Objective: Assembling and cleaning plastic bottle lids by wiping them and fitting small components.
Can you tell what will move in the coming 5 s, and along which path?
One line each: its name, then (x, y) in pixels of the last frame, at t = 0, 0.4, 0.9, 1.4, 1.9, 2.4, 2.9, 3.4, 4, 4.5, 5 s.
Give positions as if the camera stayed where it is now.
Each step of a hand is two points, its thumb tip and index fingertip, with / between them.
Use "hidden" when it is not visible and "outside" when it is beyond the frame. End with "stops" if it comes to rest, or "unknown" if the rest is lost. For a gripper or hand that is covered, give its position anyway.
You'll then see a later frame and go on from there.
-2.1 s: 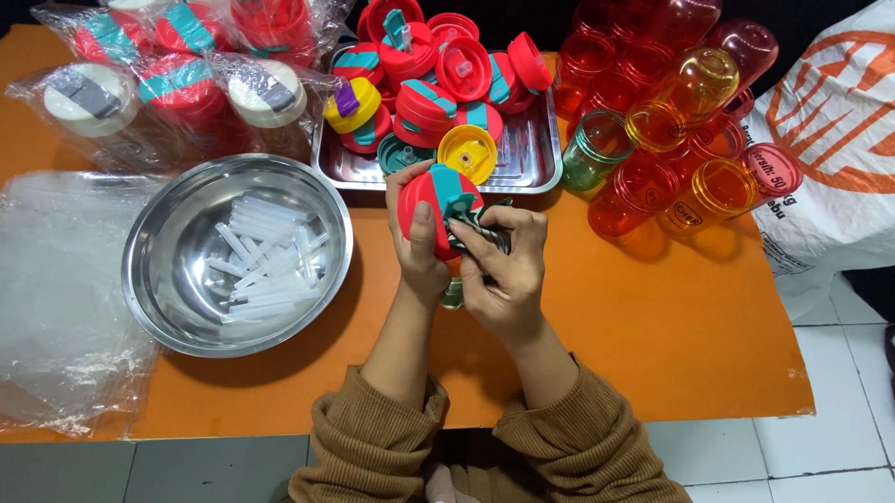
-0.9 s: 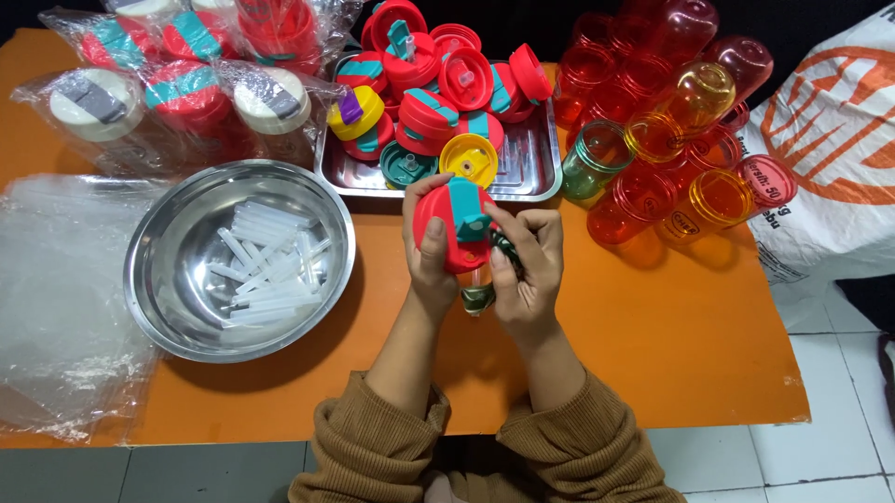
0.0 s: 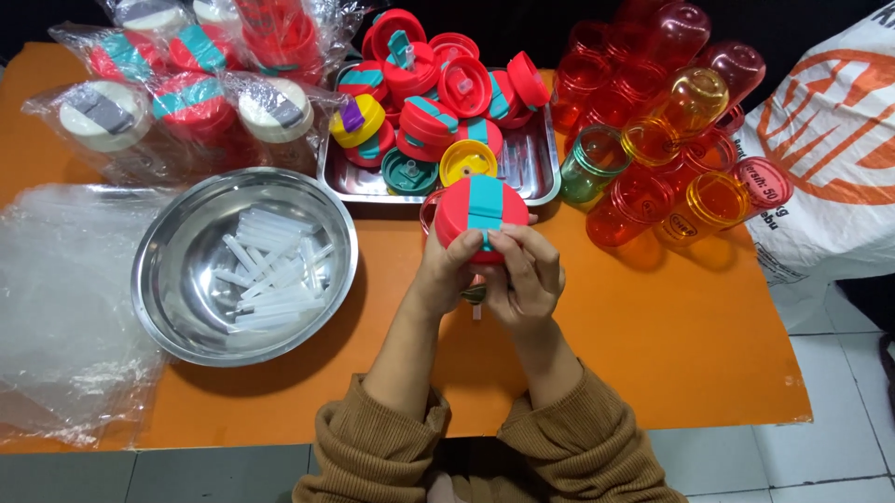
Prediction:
red lid with teal flaps: (481, 217) (475, 213) (477, 216) (447, 203) (482, 236) (469, 222) (462, 225) (472, 229) (469, 224) (465, 225) (463, 228)
green camouflage cloth: (477, 291) (474, 292) (528, 244) (476, 234) (513, 212) (472, 244) (497, 247) (506, 255) (518, 251) (516, 264) (501, 279)
left hand: (493, 240)/(499, 192) (478, 230)/(486, 189) (428, 221)/(459, 158) (381, 201)/(419, 153) (463, 227)/(508, 188) (429, 221)/(480, 178) (416, 211)/(456, 173) (419, 214)/(464, 184) (415, 208)/(462, 176) (409, 227)/(480, 181) (451, 226)/(484, 210)
right hand: (481, 262)/(495, 232) (474, 255)/(490, 231) (540, 252)/(590, 204) (464, 254)/(450, 247) (506, 231)/(500, 223) (482, 246)/(471, 235) (509, 229)/(501, 216) (530, 231)/(524, 212) (516, 250)/(524, 199) (483, 264)/(500, 222) (480, 281)/(483, 229)

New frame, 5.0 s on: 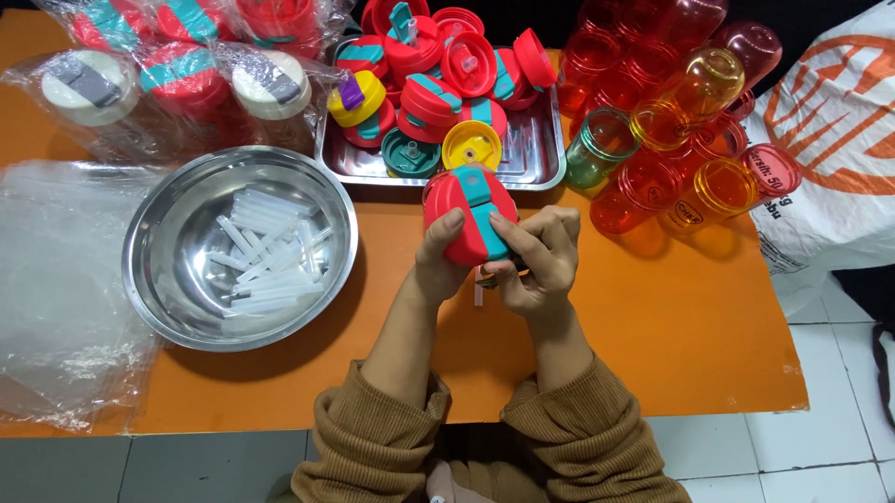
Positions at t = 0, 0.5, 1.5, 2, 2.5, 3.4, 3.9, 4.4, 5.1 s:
red lid with teal flaps: (470, 214) (510, 244) (460, 209) (449, 206) (458, 205) (447, 200) (466, 208) (454, 201) (472, 196)
green camouflage cloth: (509, 267) (538, 281) (471, 279) (466, 281) (481, 252) (473, 265) (504, 244) (502, 260) (507, 255)
left hand: (457, 211)/(491, 196) (501, 239)/(535, 242) (410, 196)/(470, 171) (401, 208)/(453, 164) (425, 205)/(470, 174) (412, 203)/(455, 159) (431, 192)/(475, 176) (412, 185)/(456, 166) (478, 199)/(460, 153)
right hand: (487, 269)/(491, 215) (575, 241)/(537, 206) (486, 236)/(476, 232) (471, 235)/(457, 232) (487, 221)/(476, 229) (485, 227)/(474, 221) (523, 215)/(495, 224) (509, 233)/(493, 239) (512, 238)/(503, 237)

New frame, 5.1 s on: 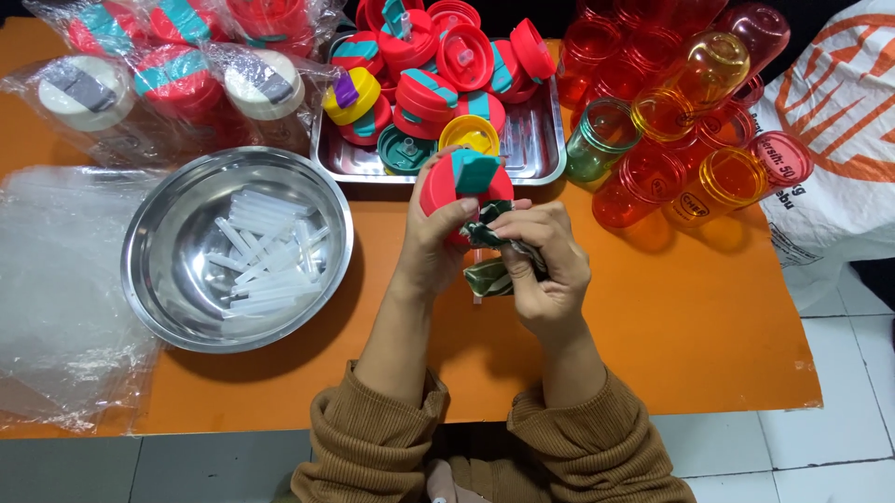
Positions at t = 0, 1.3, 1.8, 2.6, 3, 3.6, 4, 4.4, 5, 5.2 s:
red lid with teal flaps: (466, 194) (486, 205) (486, 204) (485, 208) (488, 207) (481, 203) (480, 202) (479, 193) stops
green camouflage cloth: (498, 254) (525, 228) (535, 231) (545, 226) (549, 228) (531, 244) (528, 252) (518, 256) (500, 260) (486, 261)
left hand: (470, 197)/(453, 150) (513, 231)/(480, 162) (511, 228)/(475, 161) (506, 231)/(475, 164) (511, 235)/(478, 165) (497, 222)/(458, 159) (489, 217)/(465, 157) (502, 218)/(459, 152) (496, 207)/(481, 139) (499, 212)/(492, 154)
right hand: (503, 238)/(494, 236) (520, 202)/(515, 214) (523, 203)/(529, 215) (528, 200)/(543, 200) (532, 193)/(548, 199) (548, 210)/(539, 182) (505, 216)/(526, 189) (501, 214)/(511, 209) (477, 234)/(491, 208) (477, 233)/(490, 212)

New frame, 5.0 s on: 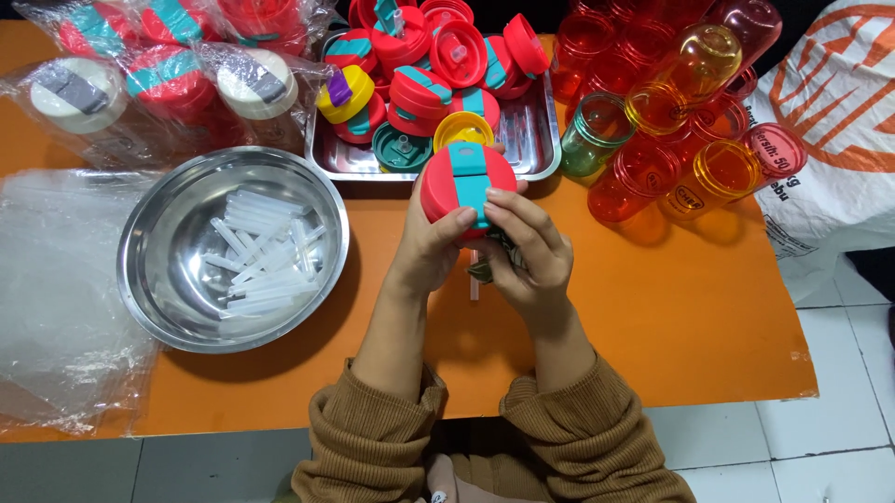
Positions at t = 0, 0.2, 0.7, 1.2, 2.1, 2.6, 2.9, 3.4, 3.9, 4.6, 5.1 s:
red lid with teal flaps: (468, 189) (475, 190) (480, 192) (451, 179) (465, 197) (473, 214) (457, 213) (464, 216) (504, 207) (463, 190) (456, 192)
green camouflage cloth: (495, 257) (481, 259) (484, 257) (496, 255) (496, 236) (502, 225) (509, 233) (508, 267) (539, 230) (484, 258) (471, 261)
left hand: (489, 204)/(474, 136) (493, 209)/(485, 151) (498, 206)/(479, 164) (416, 172)/(478, 156) (440, 193)/(459, 137) (452, 206)/(491, 159) (410, 190)/(451, 152) (424, 192)/(448, 148) (512, 262)/(496, 161) (474, 212)/(475, 173) (479, 204)/(475, 210)
right hand: (471, 231)/(485, 206) (471, 231)/(484, 210) (497, 227)/(499, 199) (489, 237)/(511, 209) (501, 223)/(483, 193) (509, 228)/(490, 211) (517, 223)/(502, 207) (508, 241)/(502, 183) (543, 207)/(550, 181) (475, 243)/(489, 192) (462, 242)/(478, 198)

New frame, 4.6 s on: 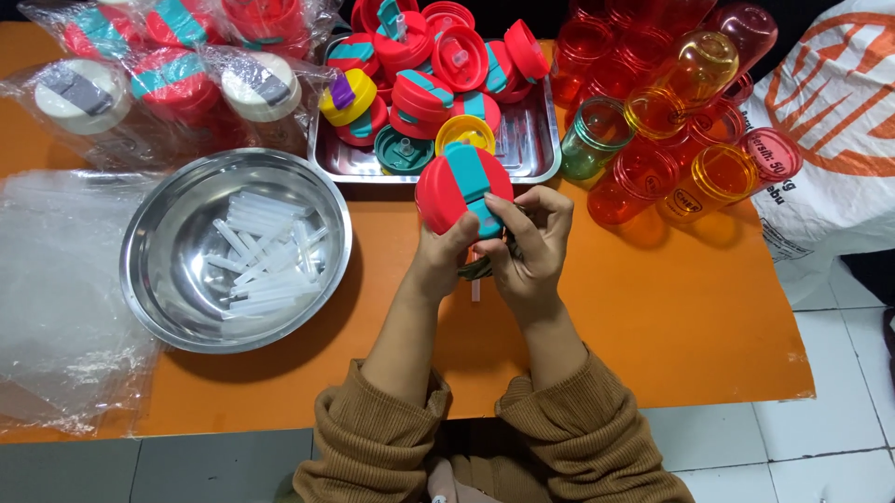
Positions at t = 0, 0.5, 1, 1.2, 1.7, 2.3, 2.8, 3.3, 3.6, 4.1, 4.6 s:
red lid with teal flaps: (464, 191) (457, 193) (459, 198) (461, 199) (483, 210) (457, 200) (439, 195) (455, 197) (461, 195) (480, 198) (467, 188)
green camouflage cloth: (485, 258) (472, 262) (471, 265) (473, 265) (538, 246) (492, 251) (477, 258) (494, 263) (492, 256) (502, 259) (499, 229)
left hand: (475, 213)/(477, 175) (480, 206)/(476, 212) (482, 203)/(476, 207) (482, 208)/(477, 212) (488, 221)/(494, 183) (441, 202)/(488, 185) (414, 194)/(462, 176) (425, 200)/(474, 162) (407, 209)/(431, 148) (472, 207)/(463, 163) (426, 180)/(466, 156)
right hand: (477, 244)/(490, 193) (463, 243)/(479, 199) (469, 248)/(479, 200) (469, 249)/(480, 200) (531, 210)/(541, 184) (477, 233)/(478, 223) (462, 246)/(464, 241) (526, 246)/(496, 227) (458, 239)/(474, 205) (484, 236)/(497, 204) (511, 220)/(504, 212)

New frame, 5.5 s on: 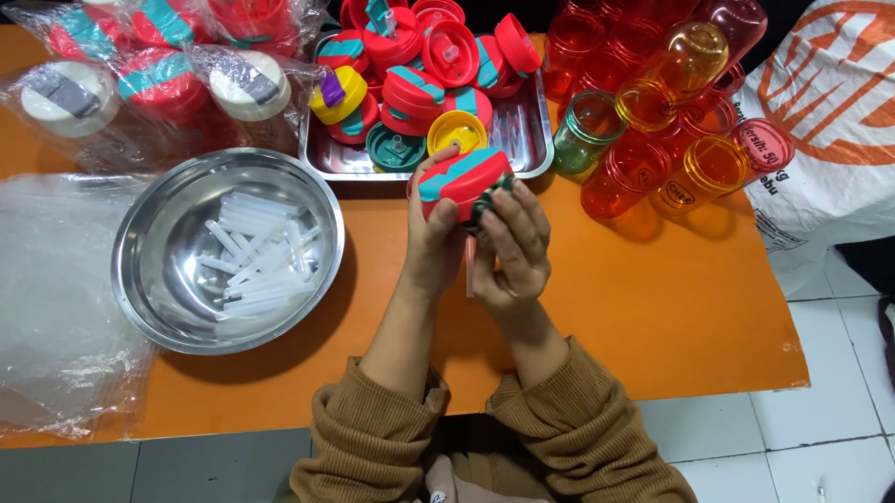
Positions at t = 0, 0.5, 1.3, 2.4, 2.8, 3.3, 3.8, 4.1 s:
red lid with teal flaps: (464, 184) (462, 180) (462, 188) (469, 212) (447, 195) (438, 184) (451, 195) (444, 194)
green camouflage cloth: (488, 204) (486, 199) (494, 223) (505, 211) (472, 237) (505, 210) (485, 200) (474, 197)
left hand: (443, 205)/(449, 148) (419, 186)/(444, 144) (442, 214)/(437, 149) (461, 235)/(454, 153) (388, 196)/(461, 150) (366, 164)/(434, 145) (393, 172)/(454, 150) (383, 181)/(439, 148)
right hand: (487, 225)/(485, 213) (484, 244)/(477, 215) (511, 224)/(511, 206) (512, 237)/(510, 216) (496, 225)/(508, 195) (527, 203)/(547, 177) (475, 175)/(479, 167) (467, 185)/(467, 174)

